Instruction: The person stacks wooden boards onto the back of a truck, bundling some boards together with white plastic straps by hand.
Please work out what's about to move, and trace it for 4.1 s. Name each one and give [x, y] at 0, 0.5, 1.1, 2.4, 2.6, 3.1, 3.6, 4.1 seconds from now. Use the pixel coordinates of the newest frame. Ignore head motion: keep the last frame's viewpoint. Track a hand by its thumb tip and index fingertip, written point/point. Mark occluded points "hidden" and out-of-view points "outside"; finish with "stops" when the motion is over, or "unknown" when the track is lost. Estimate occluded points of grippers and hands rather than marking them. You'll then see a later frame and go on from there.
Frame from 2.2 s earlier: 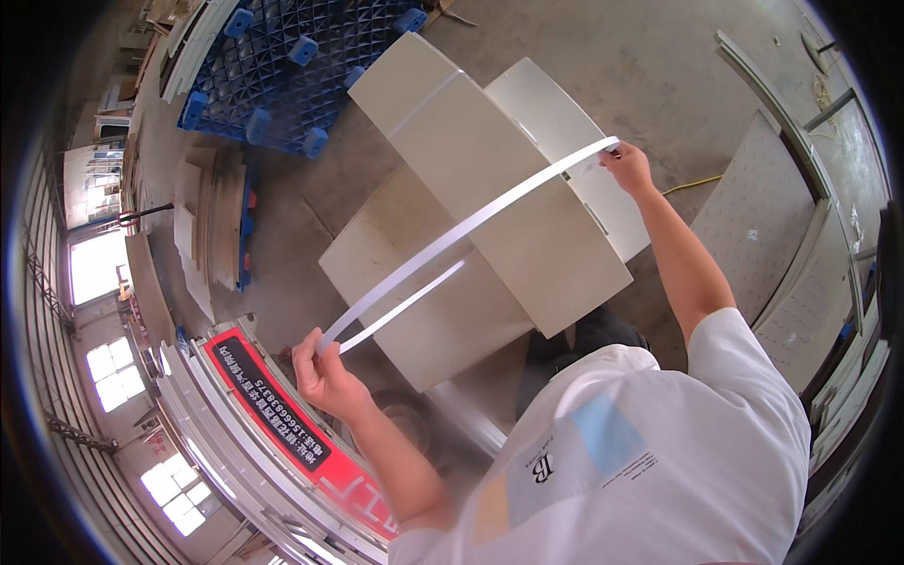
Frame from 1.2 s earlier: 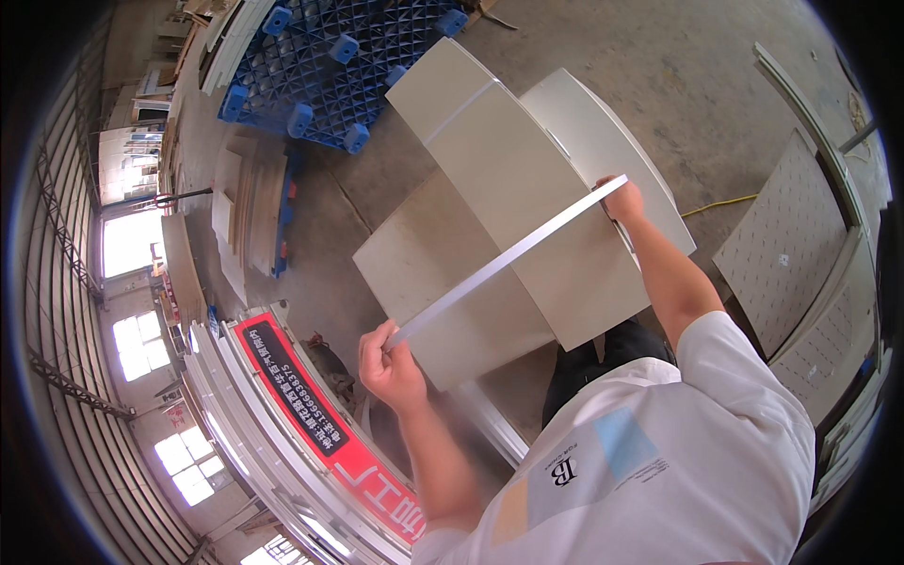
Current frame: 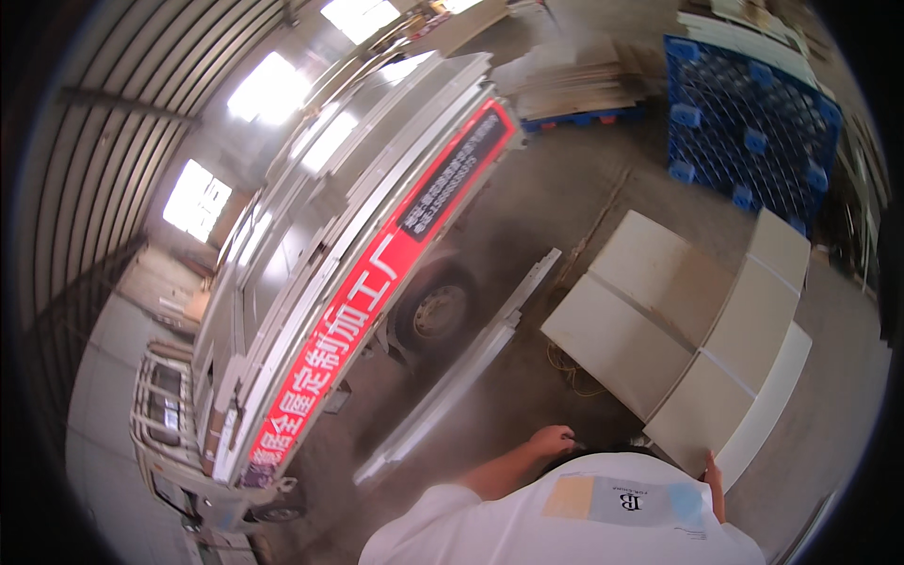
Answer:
bundle of long beige boards: [749, 325] [746, 324] [749, 327] [649, 370] [607, 388] [519, 346] [426, 180] [402, 123]
white plastic strap: [726, 371] [720, 378] [723, 374] [588, 394] [535, 406] [433, 363] [373, 209] [375, 145]
left hand: [571, 443]/[572, 435] [513, 471]/[515, 475] [541, 460]/[542, 459] [514, 436]/[524, 433] [466, 447]/[478, 443] [396, 428]/[407, 420] [323, 282]/[334, 271] [328, 198]/[329, 200]
right hand: [706, 452]/[701, 466] [697, 423]/[693, 437] [714, 434]/[698, 441] [686, 398]/[669, 403] [677, 389]/[658, 389] [594, 339]/[583, 335] [473, 149]/[470, 150] [423, 111]/[449, 99]

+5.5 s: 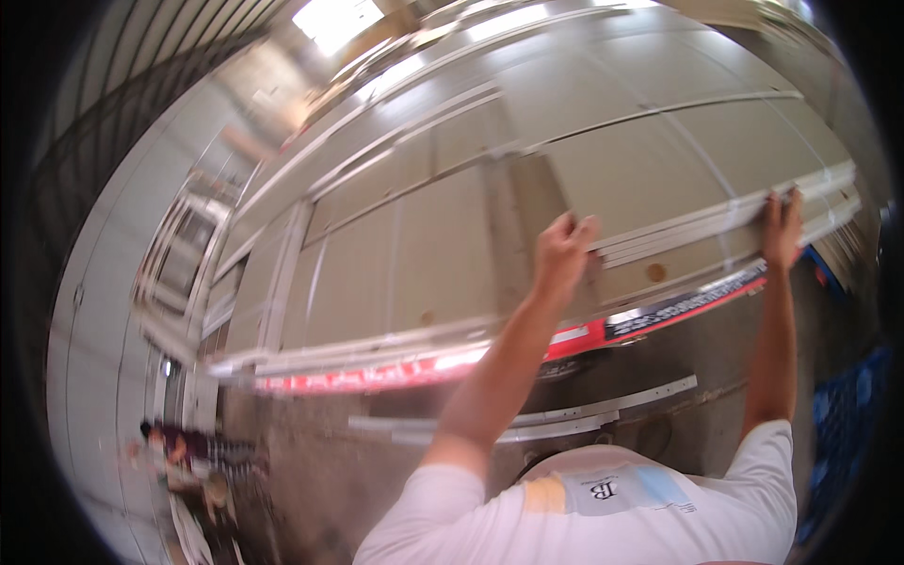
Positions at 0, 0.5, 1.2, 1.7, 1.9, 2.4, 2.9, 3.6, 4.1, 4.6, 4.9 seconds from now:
left hand: [591, 223]/[591, 221] [577, 427]/[580, 418] [517, 485]/[524, 481] outside outside outside outside outside outside outside outside
right hand: [775, 194]/[794, 188] [780, 221]/[793, 201] outside outside outside outside outside outside outside outside outside

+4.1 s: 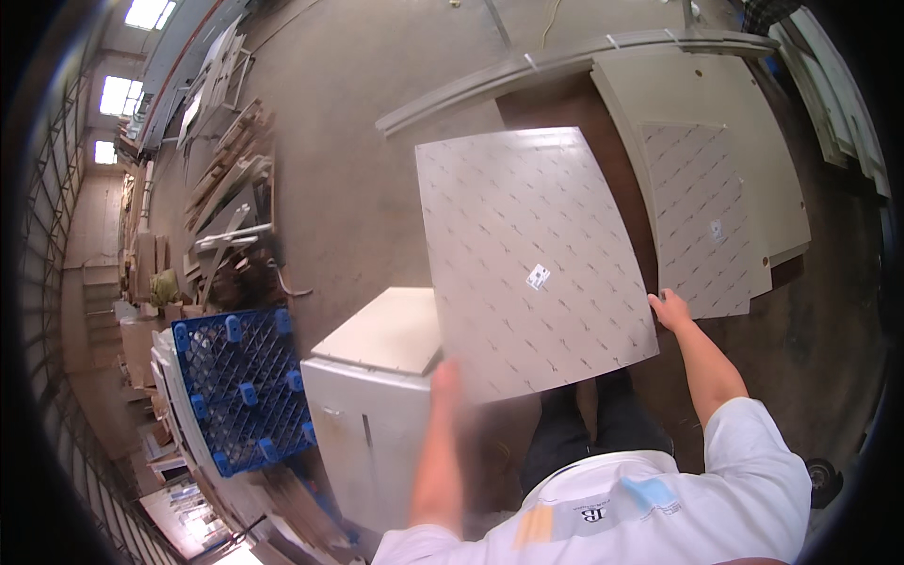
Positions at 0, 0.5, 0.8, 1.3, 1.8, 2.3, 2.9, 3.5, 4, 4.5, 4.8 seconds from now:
thin board with printed film: [534, 266] [529, 313] [479, 395] [415, 492] [404, 487] [390, 478] [425, 486] [425, 486] [425, 486] [425, 486] [436, 436]
square beige board with holes: [388, 332] [388, 332] [388, 332] [388, 332] [388, 332] [396, 332] [391, 317] [379, 348] [383, 463] [412, 482] [416, 471]
left hand: [457, 357]/[457, 361] [474, 440]/[459, 439] [502, 514]/[496, 511] [495, 540]/[495, 544] [481, 525]/[478, 524] [500, 473]/[501, 467] [354, 330]/[364, 332] [383, 400]/[392, 406] [480, 510]/[476, 503] [502, 516]/[508, 512] [505, 533]/[478, 544]
right hand: [652, 295]/[666, 293] [669, 310]/[671, 321] [632, 318]/[643, 321] [464, 425]/[487, 414] [472, 390]/[485, 394] [453, 335]/[458, 349] [449, 312]/[455, 321] [496, 331]/[506, 343] [447, 416]/[463, 415] [456, 445]/[469, 427] [475, 422]/[488, 397]

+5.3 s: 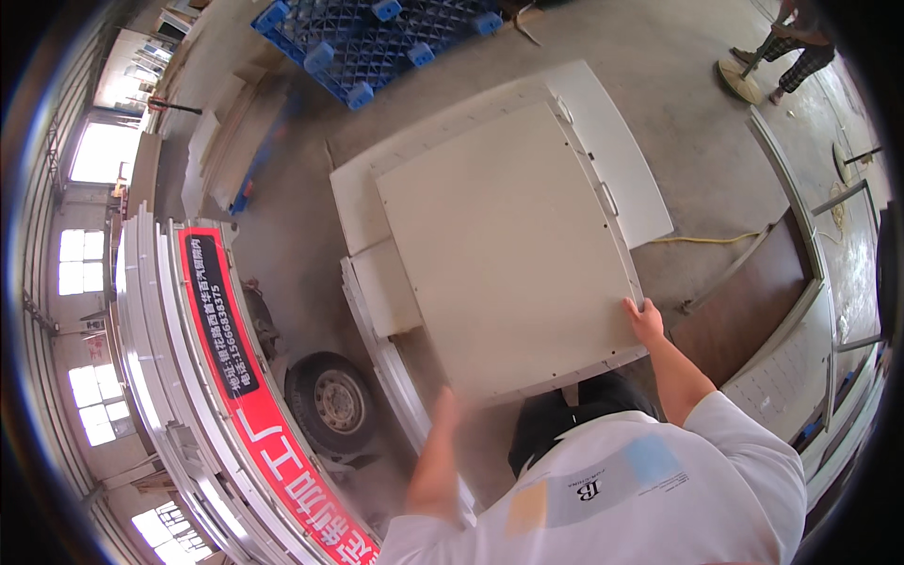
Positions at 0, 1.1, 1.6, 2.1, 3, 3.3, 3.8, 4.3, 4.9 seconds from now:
white plastic strap: [367, 249] [382, 243] [301, 168] [510, 189] [498, 174] [495, 178] [492, 174] [495, 180] [491, 195]
left hand: [470, 400]/[447, 386] [359, 255]/[369, 267] [349, 204]/[350, 184] [385, 211]/[385, 198] [383, 215]/[379, 206] [387, 216]/[382, 206] [389, 216]/[384, 205] [393, 221]/[385, 208] [447, 343]/[426, 339]
right hand: [625, 299]/[641, 309] [645, 272]/[652, 259] [462, 215]/[448, 200] [656, 183]/[656, 184] [604, 159]/[603, 155] [601, 160]/[600, 155] [595, 157]/[595, 154] [595, 164]/[597, 159] [642, 301]/[648, 296]

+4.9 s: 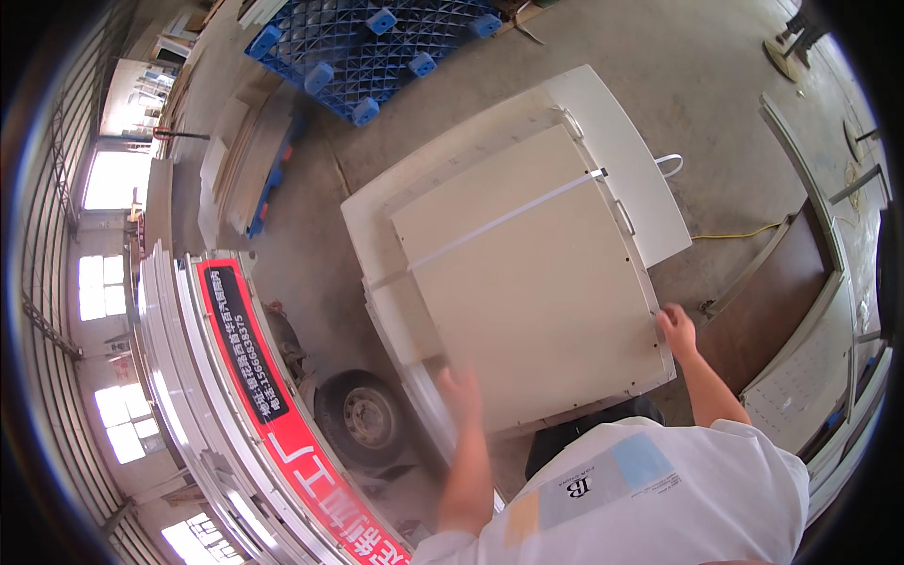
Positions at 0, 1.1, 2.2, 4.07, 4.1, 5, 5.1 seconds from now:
thin board with printed film: [525, 275] [533, 262] [503, 216] [485, 192] stops
square beige board with holes: [530, 278] [538, 266] [506, 219] [485, 192] stops
white plastic strap: [501, 219] [501, 201] [466, 135] [451, 122] stops
white plastic strap: hidden [392, 273] [392, 273] [512, 223] [513, 219] [513, 224] [512, 235]
left hand: [468, 371]/[447, 367] [499, 409]/[507, 409] [465, 349]/[474, 351] [368, 270]/[367, 262] [369, 270]/[367, 262] [385, 278]/[376, 265] [393, 283]/[381, 270]
right hand: [660, 316]/[666, 309] [659, 348]/[662, 352] [629, 285]/[631, 294] [667, 193]/[668, 190] [664, 186]/[665, 181] [610, 192]/[620, 185] [616, 209]/[626, 203]

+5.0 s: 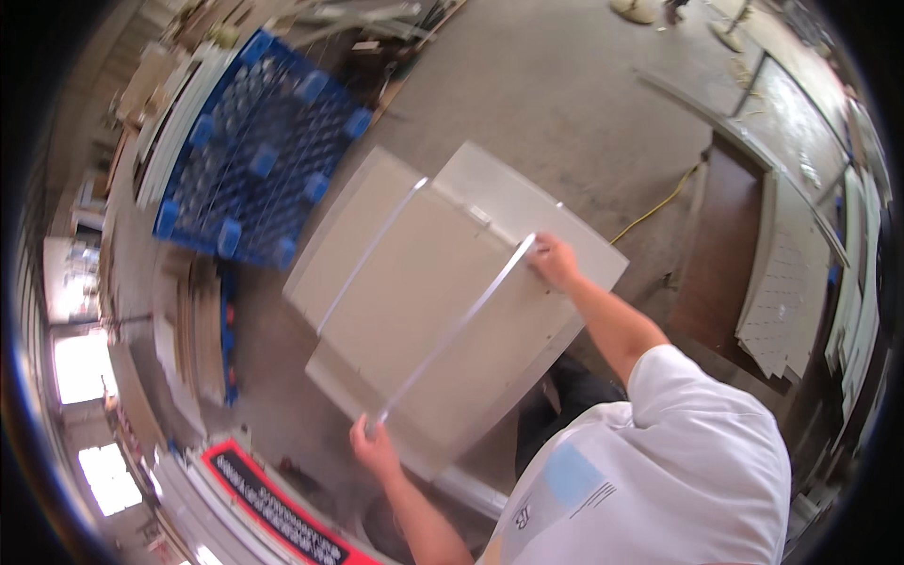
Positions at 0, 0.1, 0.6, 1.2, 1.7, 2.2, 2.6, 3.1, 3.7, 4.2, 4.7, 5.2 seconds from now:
thin board with printed film: [424, 304] [424, 304] [422, 296] [421, 296] [427, 303] [422, 302] [432, 323] [456, 390] [509, 488] [462, 561] outside outside
square beige board with holes: [424, 304] [424, 304] [422, 296] [421, 296] [427, 303] [420, 300] [429, 319] [452, 385] [509, 488] [462, 561] outside outside
white plastic strap: [367, 251] [367, 251] [368, 250] [369, 251] [370, 251] [366, 254] [369, 250] [407, 315] [476, 430] [398, 518] outside outside
white plastic strap: [463, 322] [466, 327] [457, 318] [458, 321] [462, 322] [457, 322] [440, 325] [457, 391] [512, 508] outside outside outside
left hand: [378, 423]/[364, 416] [386, 423]/[371, 416] [449, 434]/[428, 434] [458, 428]/[441, 425] [463, 428]/[441, 431] [434, 428]/[442, 431] [447, 414]/[461, 407] [476, 455]/[481, 453] outside/[529, 564] outside outside outside
right hand: [536, 252]/[542, 239] [548, 265]/[554, 253] [567, 307]/[580, 291] [558, 307]/[576, 292] [563, 304]/[582, 287] [567, 280]/[583, 272] [554, 308]/[565, 309] [566, 416]/[578, 409] [531, 351]/[528, 351] [425, 458]/[428, 448] [368, 557]/[372, 545] outside

